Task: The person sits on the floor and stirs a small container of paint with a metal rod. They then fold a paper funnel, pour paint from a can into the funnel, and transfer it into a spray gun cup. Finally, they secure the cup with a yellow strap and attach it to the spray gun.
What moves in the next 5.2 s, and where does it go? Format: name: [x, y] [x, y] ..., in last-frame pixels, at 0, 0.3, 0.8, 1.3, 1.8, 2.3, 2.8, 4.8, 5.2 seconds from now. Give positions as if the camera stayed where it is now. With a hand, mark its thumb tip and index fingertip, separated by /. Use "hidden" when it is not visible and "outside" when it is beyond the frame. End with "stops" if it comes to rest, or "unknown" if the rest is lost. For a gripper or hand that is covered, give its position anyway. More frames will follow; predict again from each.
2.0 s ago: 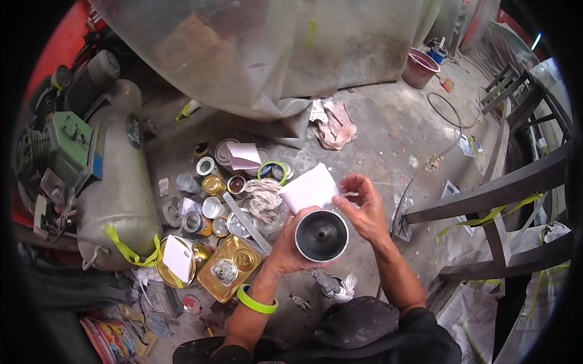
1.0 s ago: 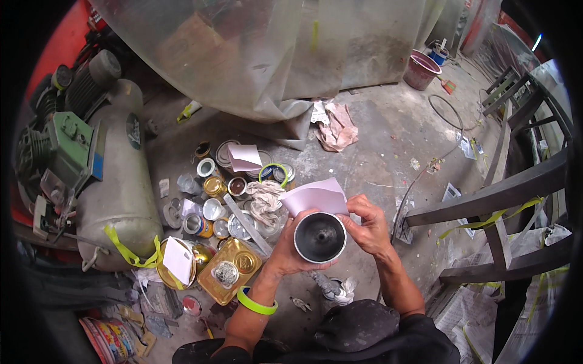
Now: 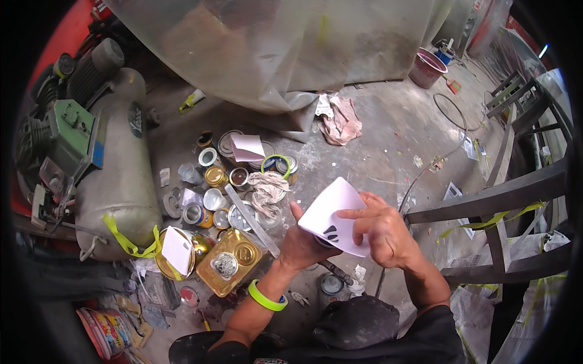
spray gun with metal cup: [322, 244] [324, 222] [331, 239] hidden hidden hidden hidden hidden hidden
white paper funnel: [335, 218] [336, 237] [336, 229] [296, 224] [288, 218] [326, 218] stops
ribbed metal paint can: hidden hidden hidden [329, 228] [319, 228] [392, 187] [368, 198] stops
yellow masking tape roll: [267, 298] [267, 299] [268, 298] [252, 298] [248, 296] [255, 294] stops
left hand: [343, 241]/[331, 205] [321, 224]/[339, 213] [337, 250]/[326, 218] [271, 216]/[292, 206] [295, 238]/[260, 195] [318, 234]/[305, 207] [323, 237]/[310, 207] [329, 239]/[311, 204] [329, 238]/[310, 200]
right hand: [352, 228]/[351, 230] [342, 249]/[347, 223] [337, 258]/[330, 224] [355, 234]/[363, 209] [312, 243]/[323, 218] [376, 217]/[392, 163] [385, 223]/[375, 168] [386, 223]/[365, 174] [387, 221]/[364, 179]

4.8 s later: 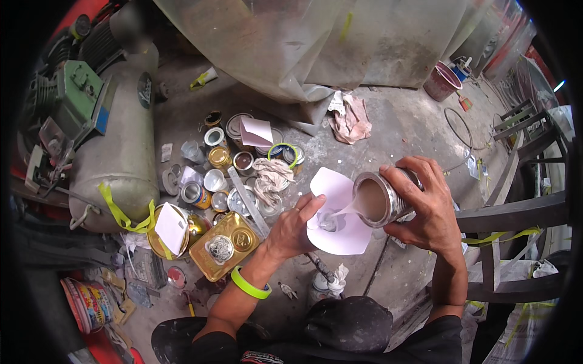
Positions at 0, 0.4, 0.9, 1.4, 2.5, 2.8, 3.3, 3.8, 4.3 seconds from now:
white paper funnel: [335, 215] [334, 214] [334, 213] [332, 211] [326, 213] [322, 211] [299, 190] [307, 187] [337, 175]
ribbed metal paint can: [383, 197] [384, 200] [382, 199] [379, 197] [367, 190] [366, 186] [365, 188] [313, 204] [313, 204]
left hand: [331, 234]/[320, 196] [331, 233]/[320, 193] [331, 234]/[319, 193] [330, 234]/[320, 191] [330, 235]/[319, 194] [331, 234]/[322, 193] [301, 225]/[272, 174] [303, 224]/[278, 174] [319, 225]/[295, 168]
right hand: [393, 225]/[382, 173] [394, 224]/[380, 178] [394, 223]/[375, 179] [395, 222]/[374, 176] [371, 211]/[347, 198] [369, 206]/[351, 200] [347, 203]/[371, 180] [310, 220]/[325, 191] [342, 215]/[343, 200]

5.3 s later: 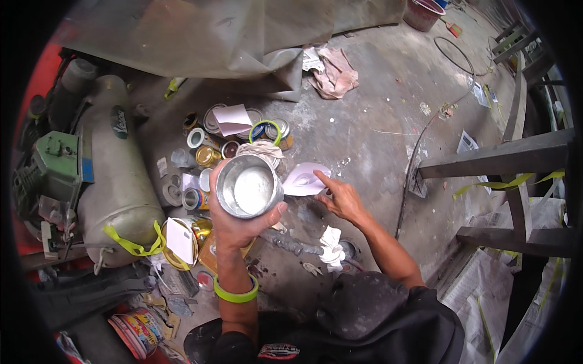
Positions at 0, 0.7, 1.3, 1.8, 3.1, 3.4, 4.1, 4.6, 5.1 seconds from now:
spray gun with metal cup: [247, 187] [249, 188] [252, 178] [289, 189] [250, 189] [252, 192] [254, 186] stops
white paper funnel: [305, 180] [311, 193] [311, 193] [311, 193] [311, 193] [300, 180] [308, 173] [309, 172] [310, 167]
round metal cup lid: hidden hidden [364, 219] [279, 178] [249, 181] [250, 187] [247, 183] stops
left hand: [285, 206]/[238, 157] [285, 212]/[234, 159] [287, 203]/[244, 155] [311, 211]/[275, 162] [283, 208]/[235, 160] [288, 210]/[240, 162] [285, 206]/[243, 167] stops
right hand: [322, 197]/[320, 172] [343, 260]/[335, 249] [352, 225]/[365, 213] [280, 216]/[288, 177] [330, 191]/[320, 167] [313, 174]/[311, 170] [319, 167]/[324, 169] [319, 168]/[325, 170] [322, 164]/[326, 162]

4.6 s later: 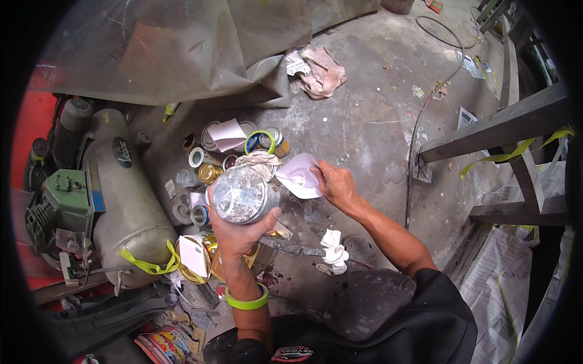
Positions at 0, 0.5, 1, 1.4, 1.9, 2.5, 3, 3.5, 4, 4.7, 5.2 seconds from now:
spray gun with metal cup: [246, 196] [246, 195] [246, 195] [246, 194] [247, 193] [246, 195] [249, 193] [257, 195] [289, 201] [190, 92] [202, 120]
round metal cup lid: [240, 194] [241, 193] [242, 192] [242, 191] [244, 191] [243, 192] [246, 189] [255, 187] [285, 185] [183, 67] [197, 101]
yellow masking tape roll: [246, 298] [245, 300] [245, 299] [245, 298] [246, 296] [244, 298] [246, 298] [242, 297] [265, 298] [201, 254] [200, 215]
left hand: [278, 212]/[236, 180] [278, 211]/[237, 178] [279, 210]/[236, 177] [279, 209]/[237, 177] [280, 209]/[238, 177] [279, 208]/[238, 178] [282, 207]/[242, 177] [287, 205]/[244, 168] [314, 206]/[285, 181] [225, 123]/[159, 79] [235, 142]/[169, 94]
right hand: [313, 170]/[320, 171] [315, 165]/[320, 163] [316, 169]/[318, 164] [315, 173]/[317, 166] [315, 174]/[317, 171] [316, 173]/[320, 161] [311, 168]/[321, 158] [321, 146]/[326, 127] [277, 210]/[260, 190] [134, 278]/[85, 200] [201, 257]/[167, 254]

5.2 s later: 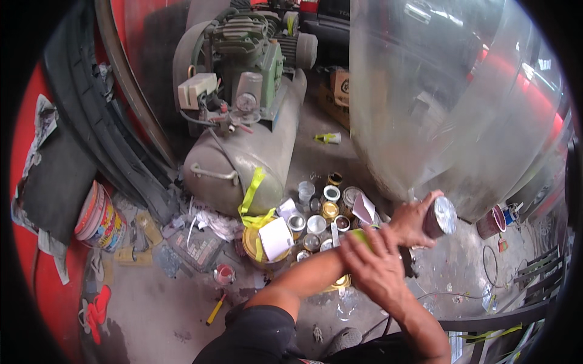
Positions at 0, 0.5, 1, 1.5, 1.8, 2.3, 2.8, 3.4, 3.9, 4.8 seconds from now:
spray gun with metal cup: [435, 220] [430, 225] [416, 221] [413, 219] [414, 213] [408, 202] [411, 207] [407, 204] stops
round metal cup lid: [445, 215] [436, 224] [421, 213] [419, 212] [420, 205] [413, 193] [415, 199] [411, 195] stops
yellow masking tape roll: [361, 238] [399, 232] [385, 227] [386, 218] [368, 236] [352, 233] [368, 228] [357, 231] [368, 231] [365, 233]
left hand: [435, 242]/[438, 194] [421, 246]/[426, 203] [414, 239]/[414, 200] [414, 240]/[415, 200] [415, 234]/[412, 194] [412, 223]/[404, 185] [413, 226]/[409, 191] [411, 224]/[404, 189] stops
right hand: [360, 261]/[350, 238] [394, 254]/[408, 228] [389, 259]/[399, 257] [387, 242]/[396, 233] [381, 242]/[397, 228] [358, 254]/[370, 245] [364, 243]/[379, 234] [352, 265]/[366, 247] [366, 244]/[379, 237] [362, 253]/[373, 228]

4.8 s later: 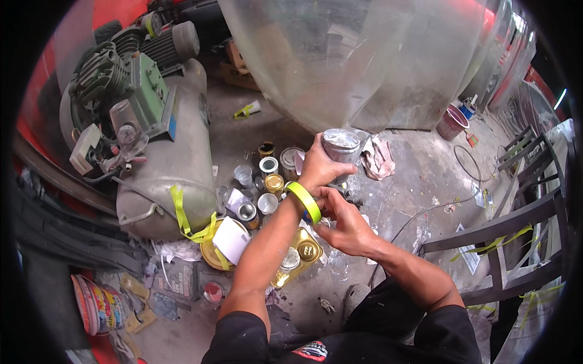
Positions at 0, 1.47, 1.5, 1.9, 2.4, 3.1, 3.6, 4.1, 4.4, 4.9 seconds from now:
yellow masking tape roll: [304, 202] [299, 203] [300, 202] [304, 196] [304, 201] [302, 191] [292, 206] [291, 202] [288, 202] [281, 203]
right hand: [312, 225]/[311, 192] [312, 206]/[310, 212] [312, 207]/[310, 212] [318, 209]/[311, 213] [319, 218]/[309, 219] [327, 215]/[313, 196] [324, 230]/[309, 217] [374, 219]/[374, 226] [369, 199]/[379, 186] [321, 230]/[310, 215]

